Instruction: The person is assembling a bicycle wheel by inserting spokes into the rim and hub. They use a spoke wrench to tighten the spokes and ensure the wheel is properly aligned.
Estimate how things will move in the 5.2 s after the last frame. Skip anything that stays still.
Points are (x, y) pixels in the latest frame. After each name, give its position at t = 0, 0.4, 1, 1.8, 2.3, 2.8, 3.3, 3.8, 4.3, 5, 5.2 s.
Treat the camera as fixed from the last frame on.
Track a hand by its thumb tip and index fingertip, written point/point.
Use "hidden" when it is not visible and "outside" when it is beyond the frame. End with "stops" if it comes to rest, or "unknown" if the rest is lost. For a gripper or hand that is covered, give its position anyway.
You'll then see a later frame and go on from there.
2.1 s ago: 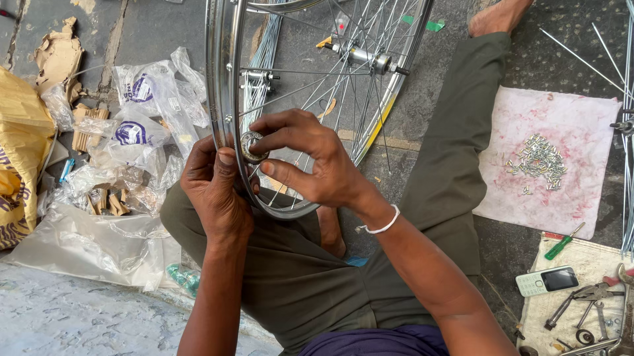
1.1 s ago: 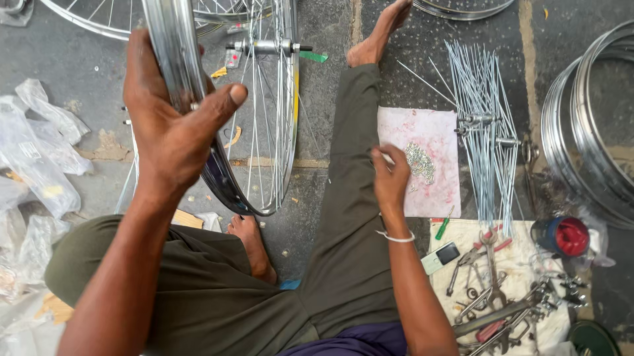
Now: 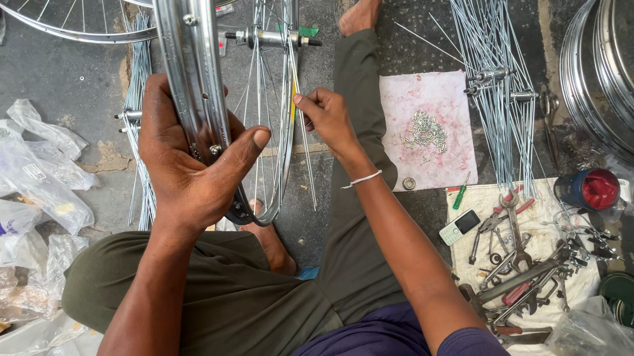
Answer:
chrome spoked bicycle wheel: (234, 79) (224, 79) (236, 80) (245, 103) (239, 41) (218, 61) (210, 58) (193, 64) (226, 51) (264, 57) (262, 52)
small silver spoke nipple: hidden hidden hidden hidden (430, 134) (233, 111) (224, 116) hidden hidden hidden hidden
left hand: (258, 129)/(212, 99) (256, 120)/(203, 86) (273, 140)/(230, 78) (271, 150)/(257, 138) (289, 135)/(259, 95) (287, 137)/(259, 87) (292, 149)/(261, 73) (227, 104)/(227, 90) (199, 97)/(193, 47) (179, 94)/(163, 47) (175, 88)/(164, 49)
right hand: (298, 97)/(307, 113) (294, 100)/(295, 93) (287, 93)/(296, 95) (437, 145)/(438, 137) (422, 119)/(424, 122) (245, 112)/(208, 81) (246, 117)/(200, 99) (261, 80)/(252, 53) (249, 123)/(222, 70) (221, 56)/(202, 94) (210, 110)/(195, 100)

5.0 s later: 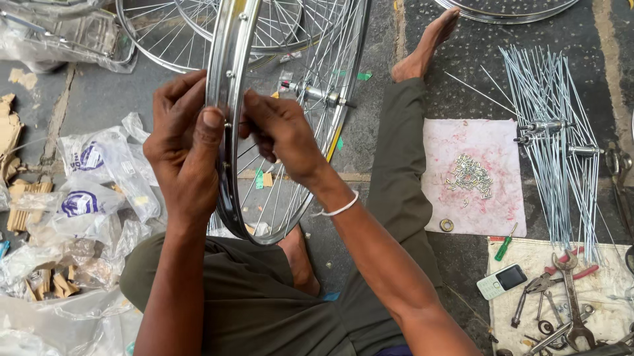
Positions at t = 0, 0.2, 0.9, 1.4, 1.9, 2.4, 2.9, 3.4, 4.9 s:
chrome spoked bicycle wheel: (287, 94) (287, 90) (284, 93) (293, 94) (266, 143) (291, 108) (284, 102) (271, 114) (264, 141)
round metal spoke wrench: (446, 225) (446, 225) (446, 225) (446, 225) (446, 225) (446, 225) (446, 225) hidden (422, 215)
small silver spoke nipple: hidden hidden hidden hidden hidden hidden (339, 129) (301, 141) hidden
left hand: (216, 115)/(213, 81) (214, 110)/(213, 82) (207, 108)/(205, 80) (282, 162)/(258, 115) (282, 165)/(265, 135) (323, 169)/(306, 122) (331, 160)/(312, 116) (337, 164)/(307, 120) (216, 201)/(228, 206)
right hand: (256, 91)/(238, 119) (238, 131)/(231, 123) (240, 106)/(230, 128) (317, 75)/(315, 48) (474, 208)/(477, 205) (455, 209)/(463, 213) (356, 132)/(350, 106) (311, 142)/(294, 115) (419, 212)/(424, 214)

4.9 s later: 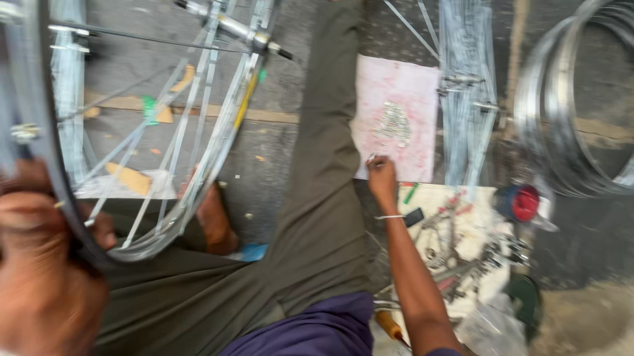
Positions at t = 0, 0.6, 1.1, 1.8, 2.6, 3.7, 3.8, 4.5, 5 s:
chrome spoked bicycle wheel: (139, 79) (223, 51) (229, 46) (194, 55) (191, 36) (180, 28) (178, 26) (181, 32) (115, 15)
round metal spoke wrench: (374, 161) (170, 138) (139, 159) (114, 151) (128, 153) (109, 167) (105, 160) (117, 167) outside
left hand: (49, 195)/(86, 193) (96, 184)/(105, 156) (67, 184)/(81, 150) (41, 177)/(63, 148) (37, 180)/(59, 155) (28, 180)/(57, 156) (30, 182)/(53, 156) (55, 174)/(75, 147) outside/(51, 101)
right hand: (370, 155)/(375, 157) (176, 172)/(171, 116) (138, 192)/(137, 153) (131, 168)/(98, 107) (117, 175)/(107, 115) (114, 197)/(104, 147) (121, 175)/(99, 118) (115, 173)/(89, 114) (306, 20)/(312, 12)

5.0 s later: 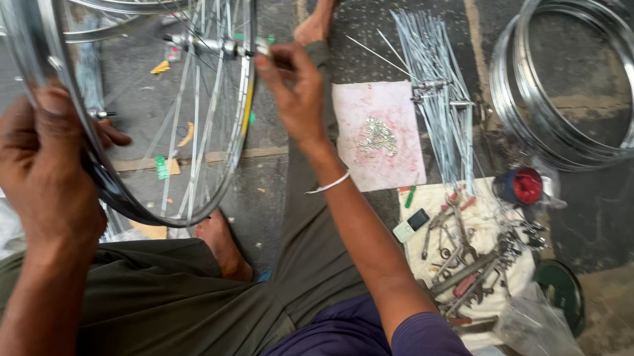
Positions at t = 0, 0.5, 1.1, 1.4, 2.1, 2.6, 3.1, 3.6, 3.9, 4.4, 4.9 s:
chrome spoked bicycle wheel: (139, 74) (186, 97) (192, 66) (196, 82) (198, 116) (215, 82) (200, 106) stops
round metal spoke wrench: (263, 49) (380, 184) (402, 205) stops
small silver spoke nipple: hidden hidden hidden hidden hidden (364, 69) (216, 168) (228, 160) (223, 163) (225, 161) (218, 162)
left hand: (65, 112)/(97, 131) (122, 76)/(174, 92) (232, 159)/(203, 112) (237, 168)/(228, 123) (220, 176)/(193, 153) (264, 168)/(249, 157) (271, 180)/(255, 123) (277, 174)/(260, 133) (277, 175)/(264, 132) (280, 178)/(267, 130) (273, 168)/(259, 140)
right hand: (264, 71)/(269, 67) (374, 183)/(384, 178) (251, 118)/(247, 97) (236, 126)/(228, 109) (403, 163)/(410, 164) (370, 74)/(361, 72) (230, 169)/(201, 150) (244, 161)/(217, 146) (239, 161)/(210, 150) (242, 158)/(211, 149) (237, 162)/(214, 148)

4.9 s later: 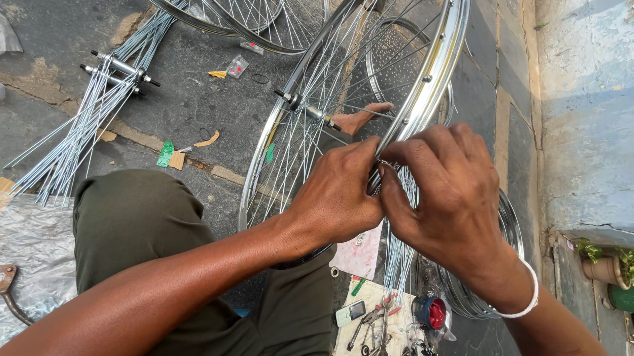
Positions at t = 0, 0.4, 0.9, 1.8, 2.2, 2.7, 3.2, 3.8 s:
chrome spoked bicycle wheel: (352, 114) (351, 119) (359, 124) (347, 121) (332, 107) (325, 124) (319, 140) (330, 116)
round metal spoke wrench: (335, 272) (335, 272) (335, 272) (335, 272) (335, 272) (331, 259) (319, 264) (302, 146)
small silver spoke nipple: (380, 163) (367, 157) hidden hidden hidden hidden hidden hidden
left hand: (382, 188)/(385, 164) (381, 181)/(383, 127) (374, 183)/(374, 132) (306, 142)/(291, 130) (280, 136)/(268, 137) unknown
right hand: (395, 172)/(395, 155) (378, 157)/(393, 157) (370, 164)/(383, 155) (292, 151)/(276, 147) (288, 146)/(279, 132) (327, 250)/(333, 245) (318, 259)/(321, 255) (278, 155)/(306, 135)

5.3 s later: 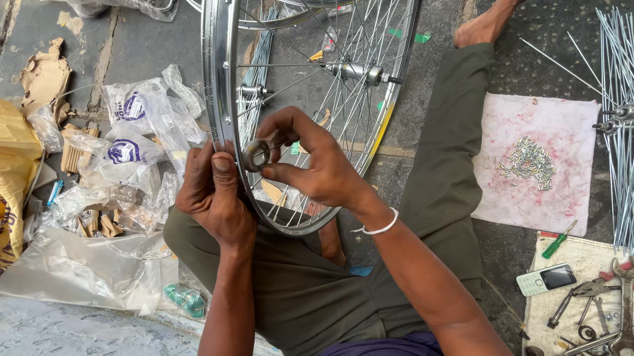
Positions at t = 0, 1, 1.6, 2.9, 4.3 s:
chrome spoked bicycle wheel: (309, 84) (309, 84) (310, 80) (278, 88) (277, 88)
round metal spoke wrench: (257, 155) (254, 160) (247, 164) (428, 60) (400, 307)
left hand: (222, 158)/(221, 139) (211, 159)/(213, 162) (214, 158)/(226, 156) (278, 114)/(257, 110) (319, 187)/(295, 127)
right hand: (261, 169)/(244, 123) (245, 171)/(248, 150) (250, 177)/(247, 132) (438, 77)/(446, 76) (338, 91)/(339, 85)

